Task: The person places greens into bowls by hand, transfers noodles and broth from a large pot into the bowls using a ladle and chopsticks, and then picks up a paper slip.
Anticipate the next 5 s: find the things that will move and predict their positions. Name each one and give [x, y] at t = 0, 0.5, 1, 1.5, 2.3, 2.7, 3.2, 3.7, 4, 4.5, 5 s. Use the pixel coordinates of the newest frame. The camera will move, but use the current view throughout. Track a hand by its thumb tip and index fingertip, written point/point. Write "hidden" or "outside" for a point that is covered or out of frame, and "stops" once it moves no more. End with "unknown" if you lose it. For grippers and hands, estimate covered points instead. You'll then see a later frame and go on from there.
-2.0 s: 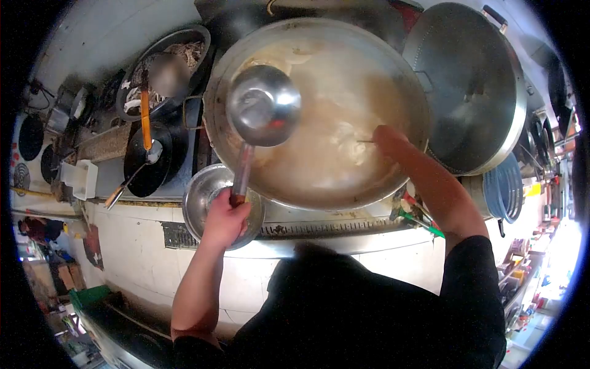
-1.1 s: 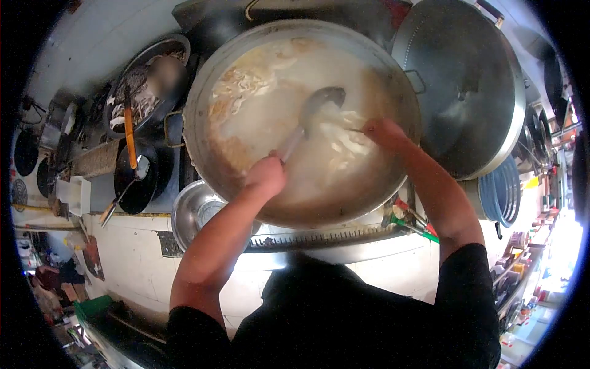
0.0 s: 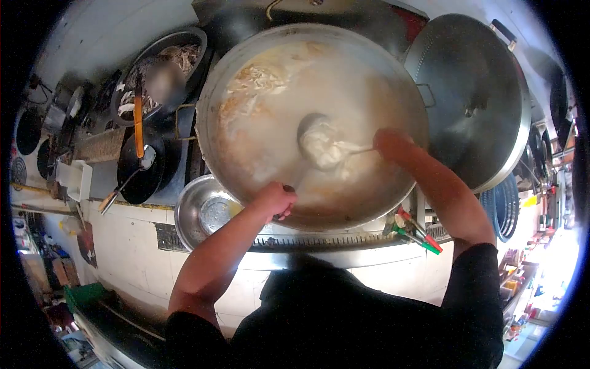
large steel ladle: [319, 146] [321, 139] [322, 136] [331, 131] [333, 167] [220, 302] outside outside outside outside outside
long wooden chopsticks: [363, 150] [360, 129] [359, 123] [362, 133] [376, 114] [272, 295] outside outside outside stops
left hand: [296, 199]/[291, 204] [301, 188]/[296, 193] [303, 187]/[299, 190] [312, 184]/[310, 186] [303, 266]/[300, 259] [251, 361]/[249, 354] outside outside stops
right hand: [379, 150]/[381, 150] [374, 128]/[377, 128] [376, 127]/[381, 126] [379, 134]/[382, 134] [406, 136]/[403, 128] [311, 302]/[311, 294] outside outside outside stops

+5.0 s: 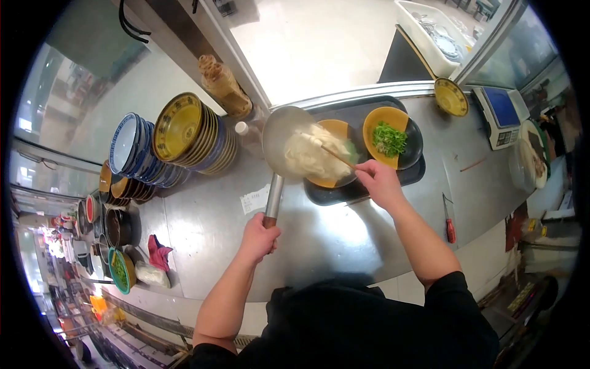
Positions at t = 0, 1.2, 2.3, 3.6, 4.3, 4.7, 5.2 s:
large steel ladle: [288, 146] [302, 125] [277, 131] outside outside outside outside
long wooden chopsticks: [341, 159] [369, 163] [356, 184] outside outside outside outside
left hand: [278, 230]/[274, 225] [265, 222]/[254, 207] [257, 233]/[249, 222] outside outside outside outside
right hand: [360, 173]/[360, 170] [379, 174]/[379, 171] [376, 192]/[375, 193] outside outside outside outside

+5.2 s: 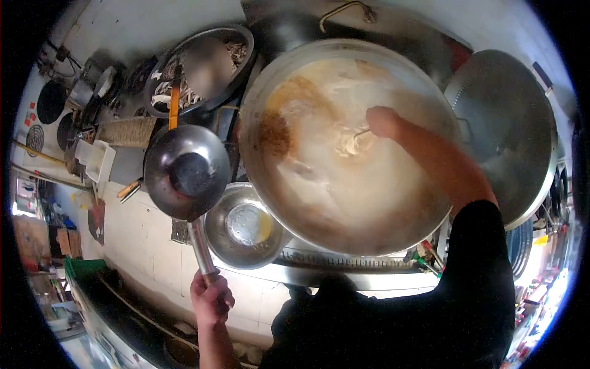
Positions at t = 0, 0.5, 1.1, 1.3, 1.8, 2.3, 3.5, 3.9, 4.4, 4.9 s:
large steel ladle: [187, 177] [259, 147] [345, 135] [355, 134] [348, 140] [344, 139] [353, 133] [352, 130] [365, 120] [355, 159]
long wooden chopsticks: [362, 133] [379, 149] [399, 132] [399, 142] [381, 126] [375, 151] [373, 124] [381, 128] [409, 109] [397, 164]
left hand: [221, 281]/[216, 272] [262, 259]/[255, 254] [321, 201]/[312, 197] [331, 196]/[322, 191] [340, 198]/[338, 196] [337, 196]/[335, 199] [342, 193]/[340, 192] [344, 191]/[342, 189] [353, 187]/[351, 183] [331, 268]/[328, 254]
right hand: [377, 130]/[377, 129] [394, 147]/[396, 146] [419, 129]/[421, 128] [413, 136]/[414, 134] [393, 119]/[395, 119] [396, 138]/[398, 139] [394, 116]/[395, 116] [403, 125]/[404, 125] [430, 118]/[432, 119] [430, 179]/[430, 176]

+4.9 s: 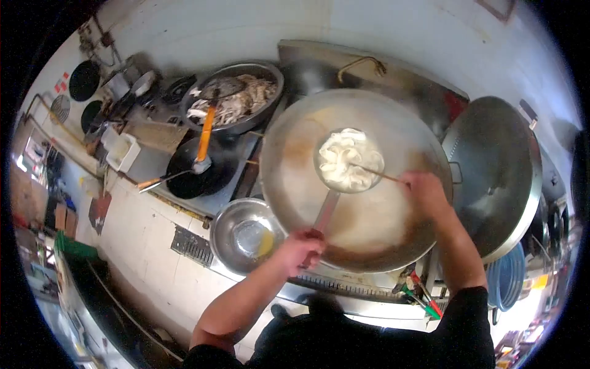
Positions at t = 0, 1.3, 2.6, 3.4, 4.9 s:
large steel ladle: [348, 165] outside hidden hidden hidden
long wooden chopsticks: [379, 173] [110, 367] hidden hidden outside
left hand: [322, 248]/[321, 239] outside unknown
right hand: [403, 185]/[405, 184] [110, 365]/[110, 364] unknown

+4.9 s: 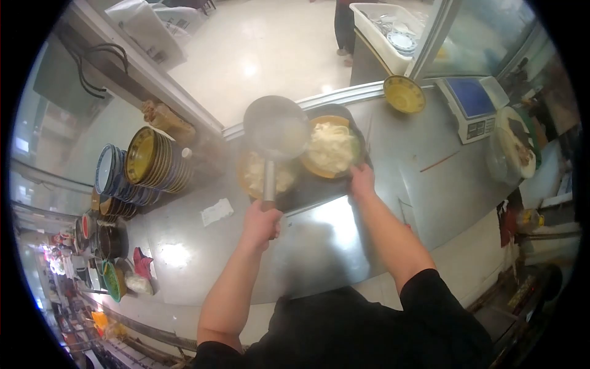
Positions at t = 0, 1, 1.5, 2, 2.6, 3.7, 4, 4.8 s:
large steel ladle: [276, 133] [298, 127] [307, 115] [289, 125] [277, 158] [146, 259] [150, 246] [166, 252]
long wooden chopsticks: [363, 159] [398, 199] [350, 157] [361, 160] [366, 161] [167, 302] [167, 291] [188, 300]
white-capped plastic seasoning bottle: [202, 161] [202, 161] [202, 161] [202, 161] [202, 161] [204, 159] [212, 142] [272, 171]
left hand: [279, 213]/[274, 206] [284, 211]/[275, 206] [278, 213]/[269, 203] [270, 223]/[261, 212] [276, 251]/[269, 246] [168, 301]/[171, 302] [168, 289]/[171, 291] [190, 298]/[192, 300]
right hand: [352, 167]/[353, 165] [380, 187]/[379, 181] [375, 185]/[370, 170] [382, 180]/[379, 177] [383, 183]/[379, 176] [183, 176]/[199, 163] [186, 171]/[190, 142] [264, 175]/[269, 167]

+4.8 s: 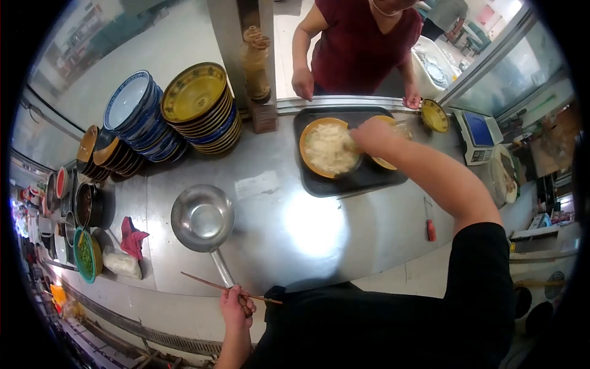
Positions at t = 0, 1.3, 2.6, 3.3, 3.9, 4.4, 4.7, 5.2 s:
large steel ladle: [203, 221] [184, 241] [402, 308] outside outside outside hidden hidden
long wooden chopsticks: [231, 290] [219, 305] [343, 343] outside outside hidden hidden hidden
white-capped plastic seasoning bottle: [351, 145] [274, 143] hidden hidden hidden [271, 174] stops
left hand: [236, 286]/[237, 289] [223, 300]/[225, 303] [341, 349]/[336, 347] outside outside outside outside [287, 332]/[286, 326]
right hand: [363, 143]/[366, 137] [270, 160]/[281, 128] [333, 367]/[334, 360] outside outside outside outside [347, 363]/[356, 356]

